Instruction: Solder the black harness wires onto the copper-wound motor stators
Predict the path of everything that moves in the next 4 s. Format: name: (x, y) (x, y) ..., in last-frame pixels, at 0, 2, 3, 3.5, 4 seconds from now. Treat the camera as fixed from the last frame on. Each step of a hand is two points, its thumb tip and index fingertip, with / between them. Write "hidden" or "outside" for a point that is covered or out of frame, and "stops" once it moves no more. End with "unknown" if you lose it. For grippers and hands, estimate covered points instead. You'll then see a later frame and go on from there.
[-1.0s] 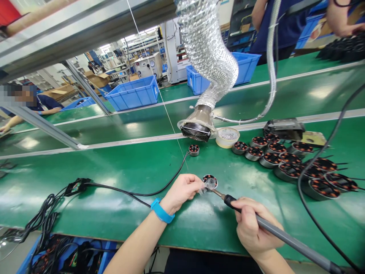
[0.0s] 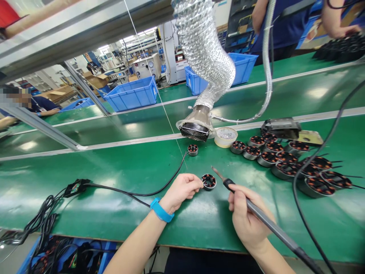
soldering iron: (252, 207) (223, 187) hidden hidden (216, 182)
copper-wound motor stator: (209, 182) (218, 190) hidden hidden (202, 187)
black wire harness with circuit module: (76, 187) (195, 195) hidden hidden (56, 197)
right hand: (235, 191)/(229, 185) (208, 197)/(214, 176) unknown

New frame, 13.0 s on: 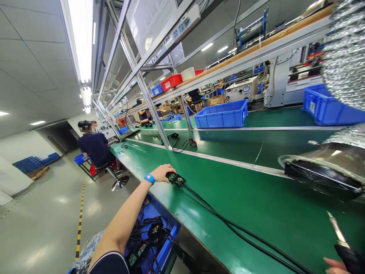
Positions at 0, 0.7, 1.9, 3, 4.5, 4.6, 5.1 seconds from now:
black wire harness with circuit module: (176, 179) hidden (210, 198) hidden (181, 179) stops
solder wire: (259, 151) (259, 151) (259, 151) hidden (273, 163) (269, 164) (265, 167)
left hand: (169, 184)/(175, 175) (202, 173)/(206, 171) (273, 265)/outside unknown

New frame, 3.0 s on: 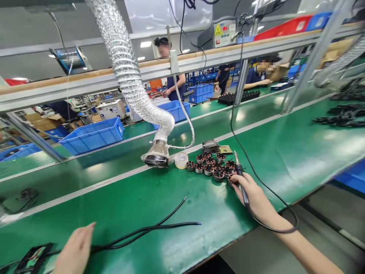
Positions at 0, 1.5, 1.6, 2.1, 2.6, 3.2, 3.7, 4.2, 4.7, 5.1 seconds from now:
soldering iron: (242, 183) (180, 195) stops
copper-wound motor stator: (233, 180) (170, 194) stops
solder wire: hidden (140, 159) (138, 161) (137, 164) (138, 163) (127, 154) (135, 153) (138, 163) (134, 167) (134, 167)
right hand: (235, 184)/(230, 179) (173, 199)/(171, 194) stops

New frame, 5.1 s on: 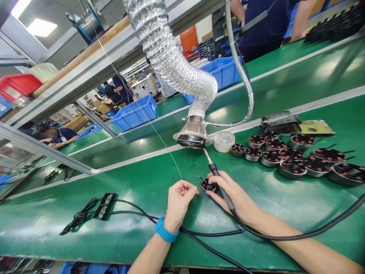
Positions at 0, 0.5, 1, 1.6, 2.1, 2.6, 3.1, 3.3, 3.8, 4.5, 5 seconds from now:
soldering iron: (221, 186) (221, 185) (221, 186) (224, 183) (222, 184) (222, 185) (240, 189) (239, 188) (236, 186) (232, 188) (231, 184)
copper-wound motor stator: (209, 185) (209, 185) (209, 186) (212, 185) (211, 185) (211, 185) (224, 186) (223, 187) (226, 188) (224, 190) (222, 189)
solder wire: (167, 148) (171, 147) (171, 148) (176, 154) (174, 162) (170, 183) (185, 156) (174, 151) (179, 153) (177, 150) (174, 146)
left hand: (198, 187)/(195, 190) (207, 190)/(206, 191) (203, 183)/(204, 192) (195, 189)/(201, 209) unknown
right hand: (211, 190)/(209, 185) (211, 190)/(209, 184) (211, 190)/(209, 185) (215, 191)/(212, 183) (213, 191)/(209, 182) (213, 191)/(210, 183) (227, 193)/(223, 185) (226, 195)/(224, 186) (217, 187)/(219, 185) (212, 186)/(217, 185) (211, 187)/(216, 180)

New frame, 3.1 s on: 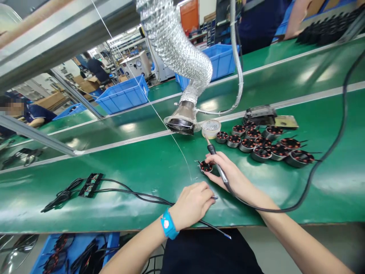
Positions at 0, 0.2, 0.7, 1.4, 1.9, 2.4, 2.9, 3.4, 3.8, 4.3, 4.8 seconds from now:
soldering iron: (219, 167) (218, 167) (216, 164) (213, 166) (212, 163) (213, 166) (210, 170) (232, 167) (232, 171) stops
solder wire: (174, 139) (164, 133) (169, 134) (167, 132) (165, 128) (165, 134) (162, 132) (162, 126) (162, 129) stops
left hand: (216, 200)/(215, 198) (199, 171)/(198, 171) (200, 168)/(199, 172) (193, 163)/(191, 170) (196, 166)/(193, 169) (198, 172)/(193, 177) (194, 167)/(192, 173) (192, 162)/(191, 166) stops
right hand: (208, 171)/(206, 164) (207, 172)/(206, 165) (200, 165)/(202, 163) (196, 165)/(200, 164) (195, 165)/(200, 160) (196, 166)/(200, 164) (197, 168)/(196, 168) (217, 159)/(212, 151) (218, 163)/(209, 163) (224, 159)/(212, 160) (220, 161)/(211, 160)

